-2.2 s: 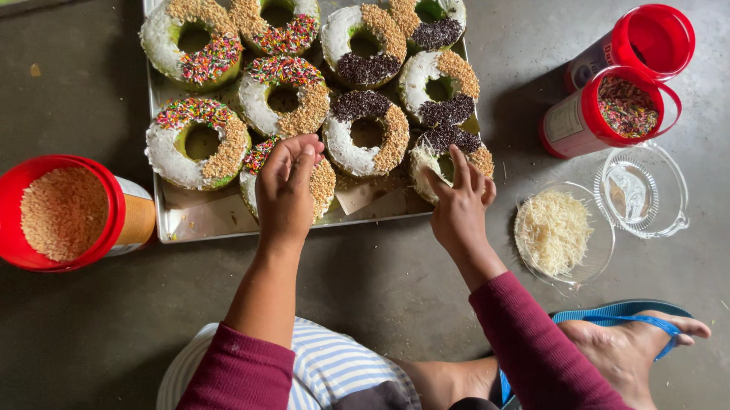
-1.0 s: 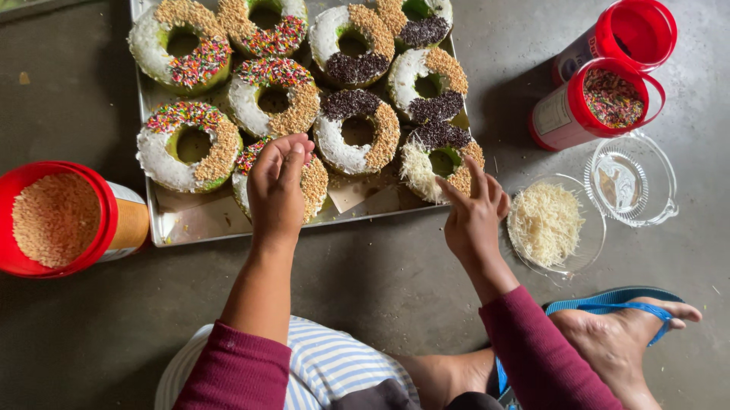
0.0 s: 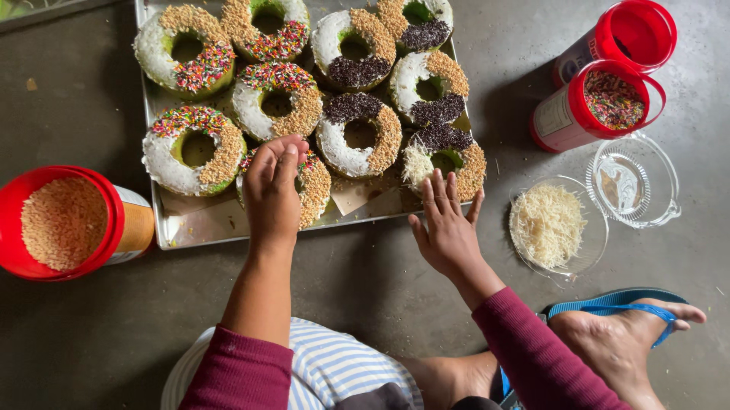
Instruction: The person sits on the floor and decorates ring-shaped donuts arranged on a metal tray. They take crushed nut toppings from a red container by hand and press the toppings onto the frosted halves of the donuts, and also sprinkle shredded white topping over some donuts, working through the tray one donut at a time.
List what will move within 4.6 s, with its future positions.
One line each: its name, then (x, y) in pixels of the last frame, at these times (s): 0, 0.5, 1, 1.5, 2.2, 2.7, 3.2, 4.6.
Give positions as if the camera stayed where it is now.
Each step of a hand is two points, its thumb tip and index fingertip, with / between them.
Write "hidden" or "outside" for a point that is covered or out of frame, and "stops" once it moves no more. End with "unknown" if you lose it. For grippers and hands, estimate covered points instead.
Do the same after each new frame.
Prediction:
pinch of shredded cheese: hidden hidden hidden hidden hidden (573, 226) (582, 224) (364, 160)
left hand: (290, 147)/(300, 141) (289, 147)/(299, 142) (283, 151)/(292, 143) (263, 153)/(273, 144) (260, 152)/(269, 143) (252, 150)/(263, 141) (188, 143)/(195, 128) (207, 149)/(220, 135)
right hand: (417, 216)/(431, 177) (383, 205)/(408, 159) (497, 184)/(492, 163) (542, 229)/(561, 209) (545, 229)/(546, 218) (572, 225)/(573, 215) (586, 223)/(583, 210) (378, 164)/(367, 159)

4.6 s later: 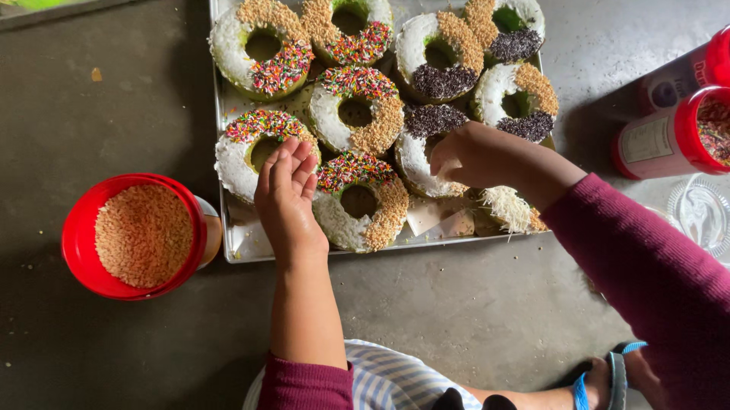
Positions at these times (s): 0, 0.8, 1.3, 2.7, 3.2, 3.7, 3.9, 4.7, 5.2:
pinch of shredded cheese: (448, 178) (427, 174) (415, 164) stops
right hand: (447, 178)/(434, 171) (435, 165)/(417, 166) (430, 145)/(403, 140) (427, 176)/(416, 140) (431, 172)/(416, 140) (442, 204)/(430, 166) (432, 206)/(418, 170) (455, 219)/(437, 188) (450, 205)/(433, 176)

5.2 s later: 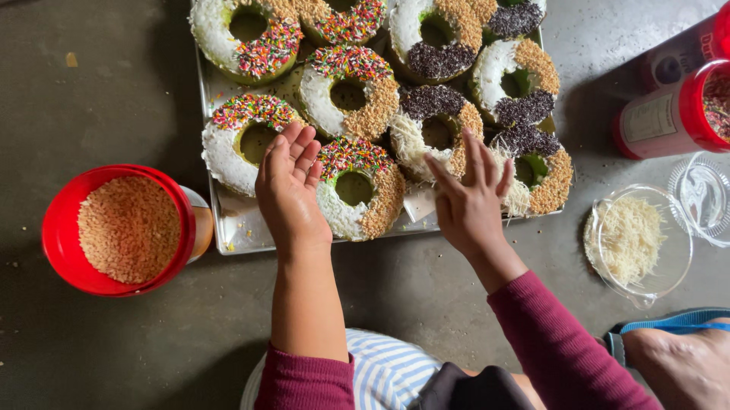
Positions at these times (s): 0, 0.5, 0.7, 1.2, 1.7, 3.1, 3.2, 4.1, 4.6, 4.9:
pinch of shredded cheese: hidden hidden hidden hidden hidden (642, 250) (638, 254) (359, 223) (346, 220) (335, 215)
left hand: (277, 142)/(293, 123) (277, 141)/(293, 122) (276, 140)/(293, 121) (274, 142)/(291, 122) (257, 146)/(278, 133) (247, 148)/(266, 132) (242, 148)/(261, 132) (212, 146)/(230, 122) stops
right hand: (447, 189)/(429, 159) (456, 207)/(440, 172) (452, 210)/(439, 171) (398, 200)/(407, 150) (484, 175)/(487, 151) (644, 251)/(637, 237) (643, 256)/(636, 242) (372, 215)/(345, 228) (359, 209)/(340, 215) (341, 204)/(325, 204)

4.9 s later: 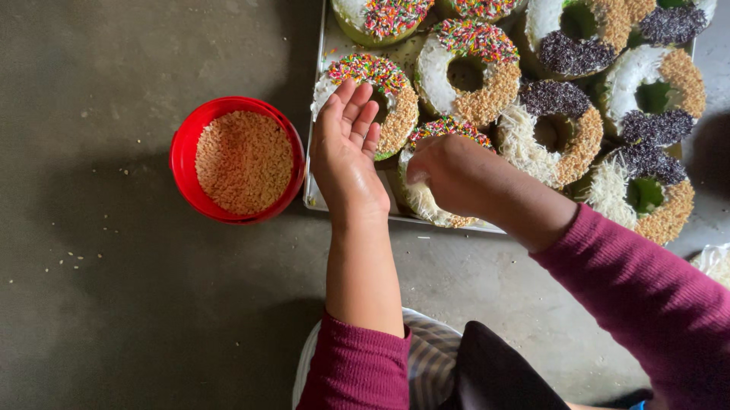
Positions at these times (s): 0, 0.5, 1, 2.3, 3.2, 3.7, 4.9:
right hand: (427, 185)/(410, 183) (429, 171)/(409, 159) (458, 196)/(412, 174) (456, 194)/(417, 159) (470, 235)/(429, 202) (476, 241)/(444, 203) (385, 229)/(396, 168)

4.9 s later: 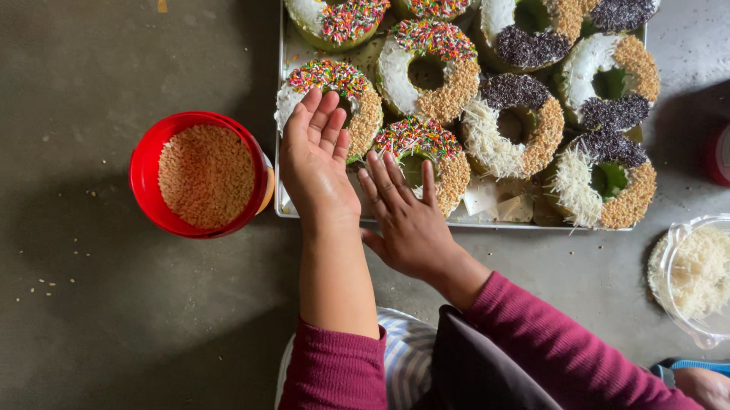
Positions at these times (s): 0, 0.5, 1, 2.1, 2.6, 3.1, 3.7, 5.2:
pinch of shredded cheese: hidden hidden hidden (694, 269) outside (700, 290) outside (579, 63)
left hand: (295, 110)/(314, 89) (296, 108)/(314, 89) (290, 110)/(308, 89) (314, 114)/(330, 105) (315, 113)/(331, 105) (324, 117)/(338, 108) (328, 118)/(345, 108) (322, 121)/(339, 110)
right hand: (360, 232)/(366, 170) (417, 161)/(411, 143) (391, 194)/(384, 188) (673, 266)/(689, 255) outside (700, 283)/(689, 277) outside/(722, 244) (577, 69)/(579, 54)

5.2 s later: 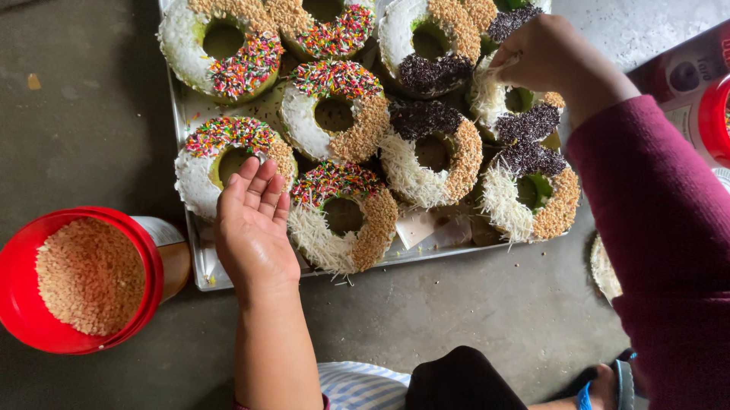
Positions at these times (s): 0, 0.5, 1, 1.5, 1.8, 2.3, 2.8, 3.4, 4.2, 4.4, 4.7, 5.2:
right hand: (495, 78)/(494, 64) (496, 73)/(494, 57) (515, 58)/(504, 36) (542, 52)/(505, 53) (548, 71)/(509, 59) (547, 84)/(517, 66) (531, 88)/(497, 70) (531, 96)/(497, 85) (526, 121)/(498, 107) (528, 131)/(494, 110) (536, 125)/(504, 103) (539, 106)/(509, 86)

